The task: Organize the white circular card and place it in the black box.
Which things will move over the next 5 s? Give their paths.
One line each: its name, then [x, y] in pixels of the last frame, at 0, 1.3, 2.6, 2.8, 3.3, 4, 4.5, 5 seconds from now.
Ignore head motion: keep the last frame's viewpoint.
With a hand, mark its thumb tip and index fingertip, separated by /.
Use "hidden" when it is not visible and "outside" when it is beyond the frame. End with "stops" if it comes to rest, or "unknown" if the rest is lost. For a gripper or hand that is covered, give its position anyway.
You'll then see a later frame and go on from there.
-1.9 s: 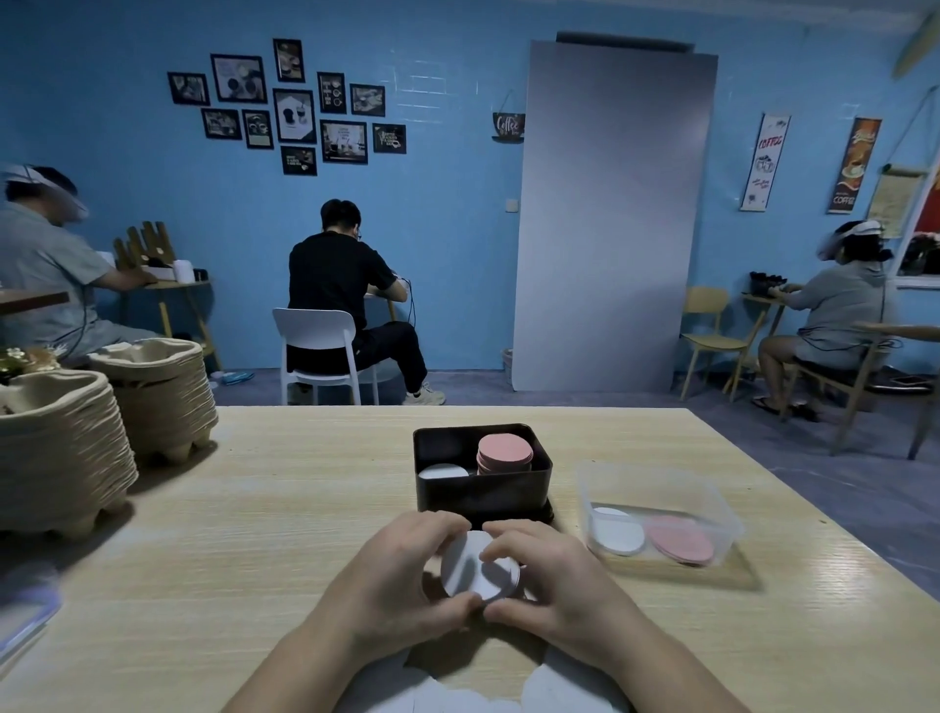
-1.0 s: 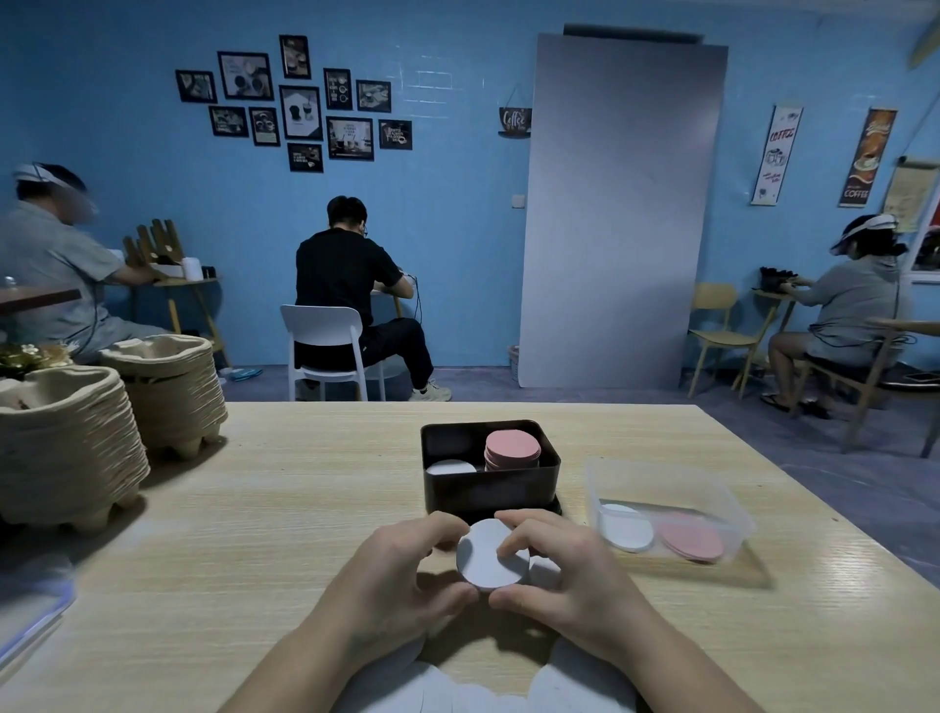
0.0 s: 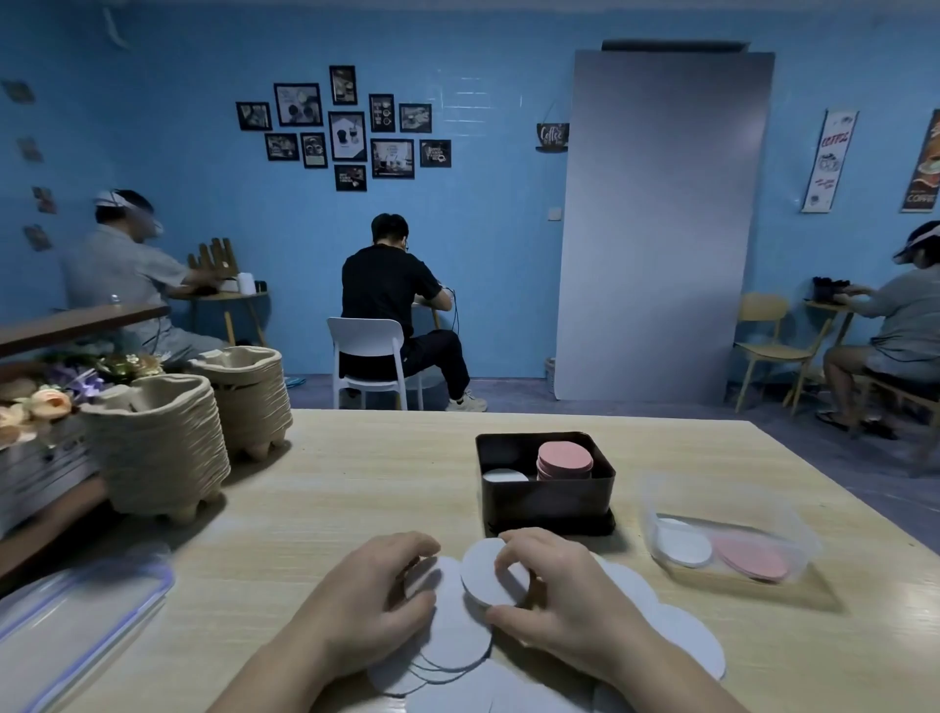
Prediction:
stack of white circular cards: [495, 572] [545, 569] [533, 563] [538, 569] [536, 575] [554, 559] [540, 572] [528, 563]
white circular card: [451, 629] [499, 613] hidden hidden hidden hidden hidden hidden
white circular card: hidden hidden [493, 628] [493, 628] [493, 628] [487, 574] [510, 574] hidden
left hand: [436, 588]/[442, 553] [510, 642]/[505, 565] [510, 592]/[506, 546] [513, 590]/[515, 552] [523, 607]/[515, 560] [498, 606]/[483, 551] [520, 614]/[505, 545] [519, 608]/[504, 532]
right hand: [490, 612]/[509, 576] [544, 610]/[560, 580] [536, 606]/[546, 570] [537, 611]/[550, 574] [532, 618]/[548, 581] [553, 602]/[566, 569] [531, 617]/[531, 546] [535, 606]/[543, 564]

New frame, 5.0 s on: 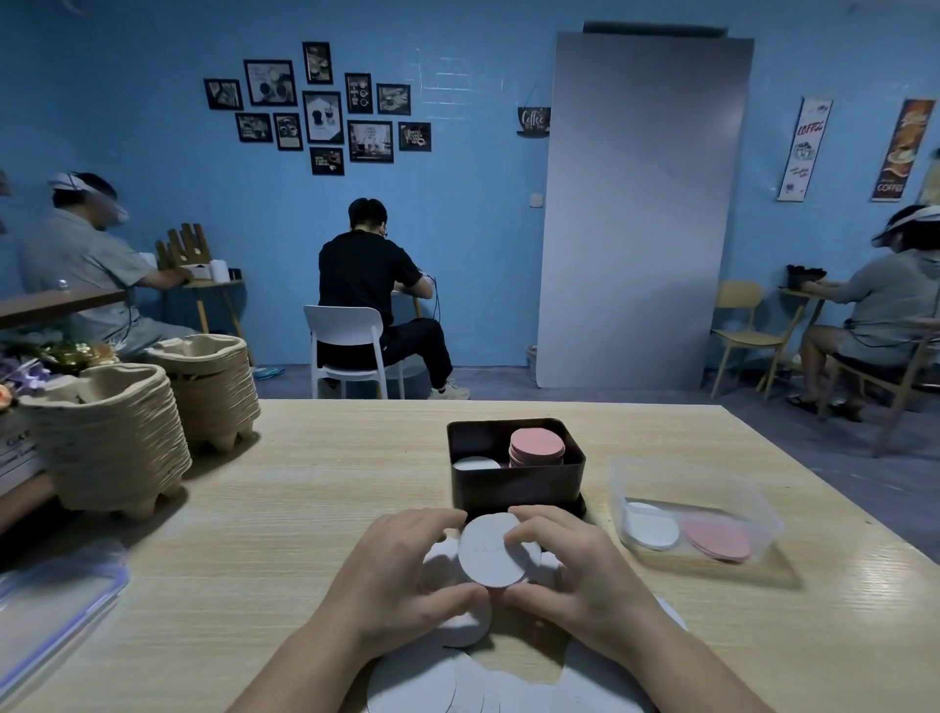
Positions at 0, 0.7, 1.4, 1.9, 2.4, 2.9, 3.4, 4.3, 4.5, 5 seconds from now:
stack of white circular cards: [496, 550] [499, 554] [512, 555] [515, 554] [515, 549] [507, 551] [504, 546] [503, 550] [503, 556] [503, 558]
white circular card: [461, 620] [461, 620] [457, 604] [450, 580] [449, 549] [479, 557] hidden hidden hidden hidden
left hand: [486, 594]/[473, 519] [480, 590]/[483, 533] [469, 634]/[467, 557] [472, 621]/[463, 546] [468, 580]/[458, 516] [500, 595]/[486, 548] [481, 582]/[476, 545] [488, 593]/[480, 531] [489, 597]/[481, 540] [482, 589]/[486, 537]
right hand: [502, 592]/[511, 550] [496, 598]/[513, 555] [507, 600]/[525, 558] [509, 599]/[527, 559] [510, 592]/[531, 556] [495, 594]/[500, 547] [506, 590]/[520, 554] stops

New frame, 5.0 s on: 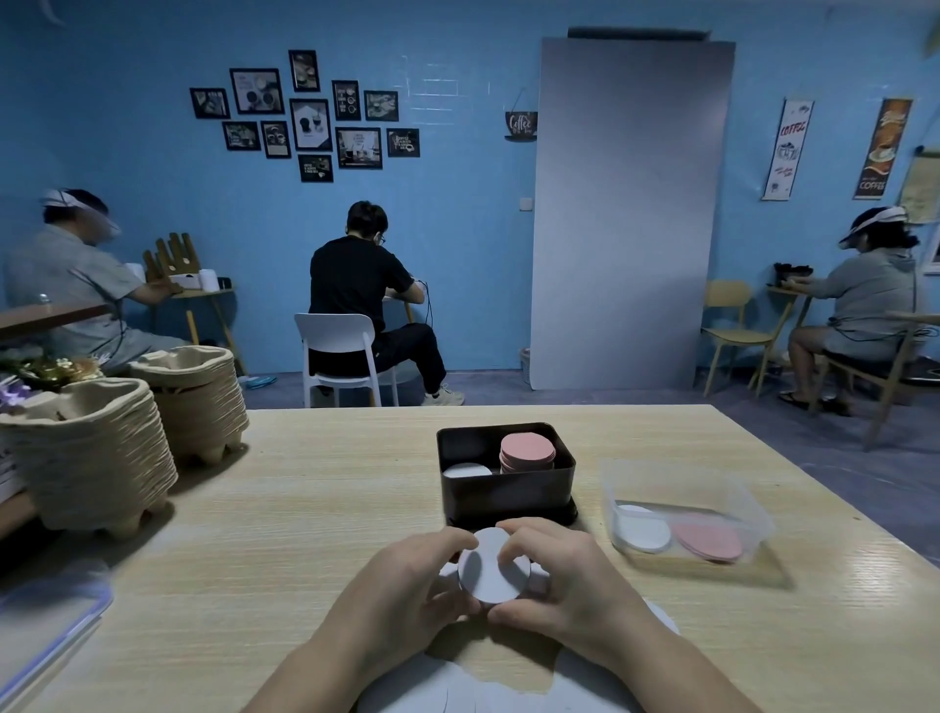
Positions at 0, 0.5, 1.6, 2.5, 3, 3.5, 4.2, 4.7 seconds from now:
stack of white circular cards: [493, 566] [501, 557] [498, 561] [497, 549] [494, 552] [493, 562] [500, 508] [483, 425]
white circular card: hidden [434, 577] [470, 565] hidden hidden hidden hidden hidden
left hand: [473, 598]/[476, 545] [451, 597]/[442, 541] [483, 606]/[474, 536] [474, 582]/[472, 558] [466, 590]/[469, 548] [471, 588]/[469, 572] [461, 522]/[459, 495] [443, 482]/[458, 452]
right hand: [489, 613]/[509, 568] [495, 607]/[518, 563] [486, 604]/[504, 567] [492, 597]/[514, 557] [489, 600]/[511, 556] [496, 604]/[510, 566] [504, 549]/[522, 515] [483, 449]/[496, 425]

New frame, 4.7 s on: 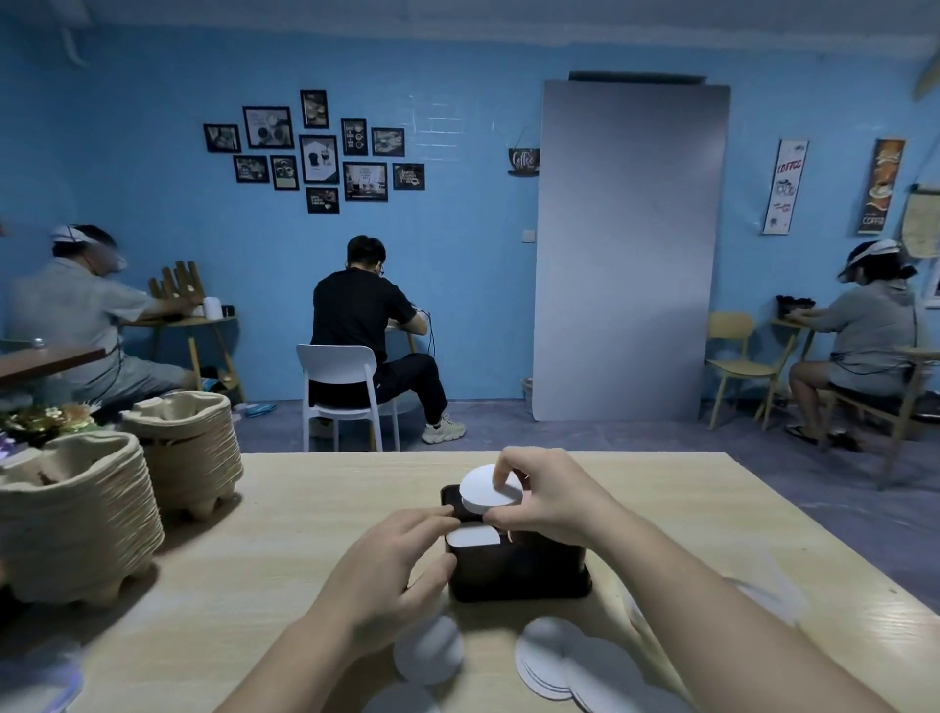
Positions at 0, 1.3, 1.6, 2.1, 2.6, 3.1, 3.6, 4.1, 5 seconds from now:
stack of white circular cards: [491, 488] [472, 529] stops
white circular card: [429, 648] [429, 648] [429, 648] [429, 648] [427, 649] [444, 648] [462, 642] [466, 642] [472, 701]
left hand: [448, 555]/[463, 518] [450, 588]/[461, 526] [453, 571]/[463, 531] [421, 663]/[421, 627] [428, 672]/[425, 607] [412, 648]/[433, 635] [433, 665]/[453, 623] [428, 658]/[441, 632] outside/[406, 663]
right hand: [491, 516]/[504, 489] [470, 526]/[477, 501] [502, 514]/[504, 511] [480, 660]/[485, 661] [468, 683]/[469, 662] [463, 686]/[455, 641] [480, 685]/[460, 632] [469, 691]/[471, 643] outside/[479, 677]

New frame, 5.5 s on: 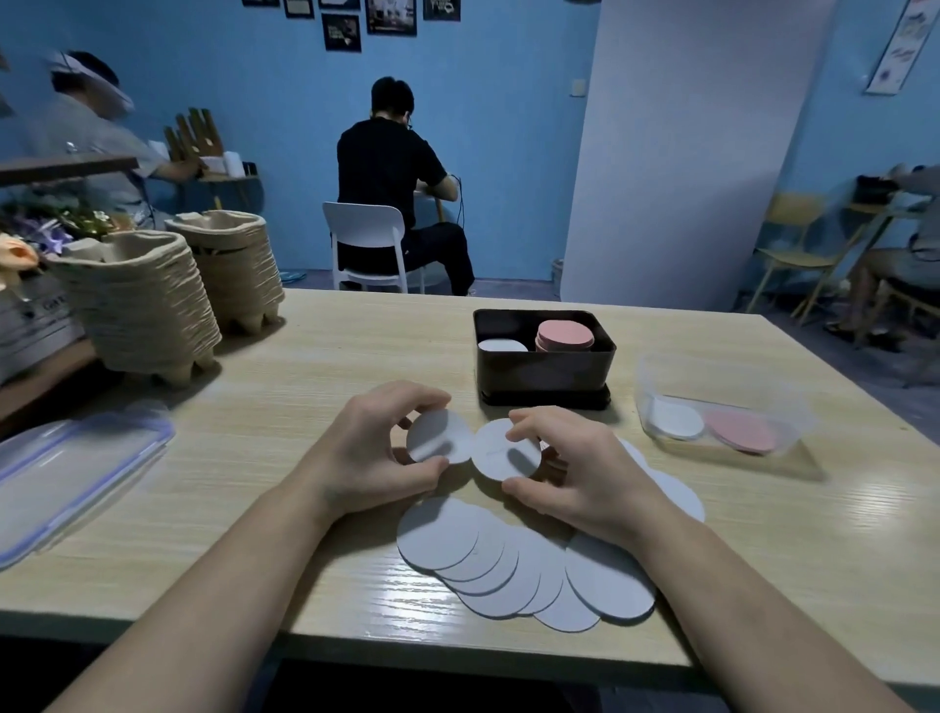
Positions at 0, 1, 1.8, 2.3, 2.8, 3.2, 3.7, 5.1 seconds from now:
white circular card: [505, 450] [497, 432] [500, 437] [501, 438] [501, 445] [531, 476] [527, 471] [518, 470]
white circular card: [436, 532] [436, 532] [436, 532] [436, 532] [436, 532] [437, 524] [451, 456] hidden
left hand: [444, 460]/[449, 401] [478, 460]/[473, 415] [480, 464]/[476, 443] [479, 463]/[479, 444] [477, 472]/[478, 445] [436, 573]/[456, 484] [460, 494]/[456, 431] [485, 494]/[485, 456]
right hand: [508, 481]/[512, 439] [504, 469]/[517, 448] [501, 464]/[516, 450] [500, 466]/[512, 447] [497, 482]/[502, 454] [530, 517]/[538, 492] [524, 509]/[530, 475] [519, 513]/[535, 483]

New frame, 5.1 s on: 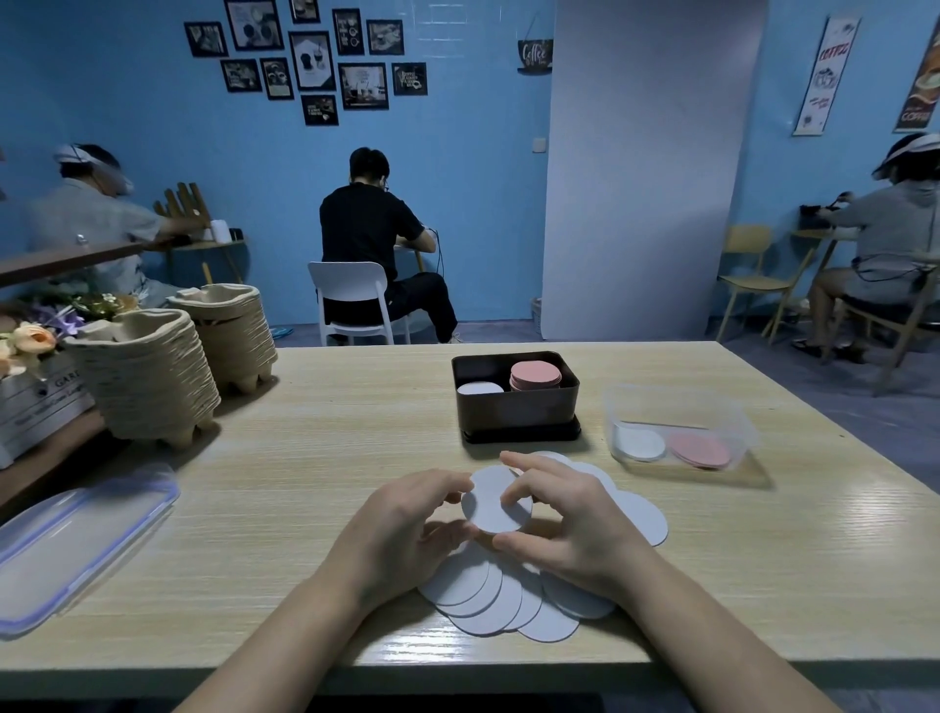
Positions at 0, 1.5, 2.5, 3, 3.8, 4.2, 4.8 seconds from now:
white circular card: [496, 500] [523, 509] [502, 496] [503, 497] [510, 502] stops
white circular card: [452, 575] [451, 536] hidden hidden hidden hidden hidden
white circular card: hidden [471, 572] [471, 572] [471, 572] [471, 572] [468, 566] [447, 505]
left hand: [469, 524]/[467, 489] [453, 566]/[447, 504] [482, 530]/[477, 501] [482, 531]/[481, 501] [478, 533]/[486, 500] [476, 594]/[481, 530] [461, 532]/[441, 486]
right hand: [499, 538]/[512, 510] [524, 543]/[540, 521] [505, 532]/[518, 503] [504, 536]/[517, 503] [507, 540]/[526, 512] stops

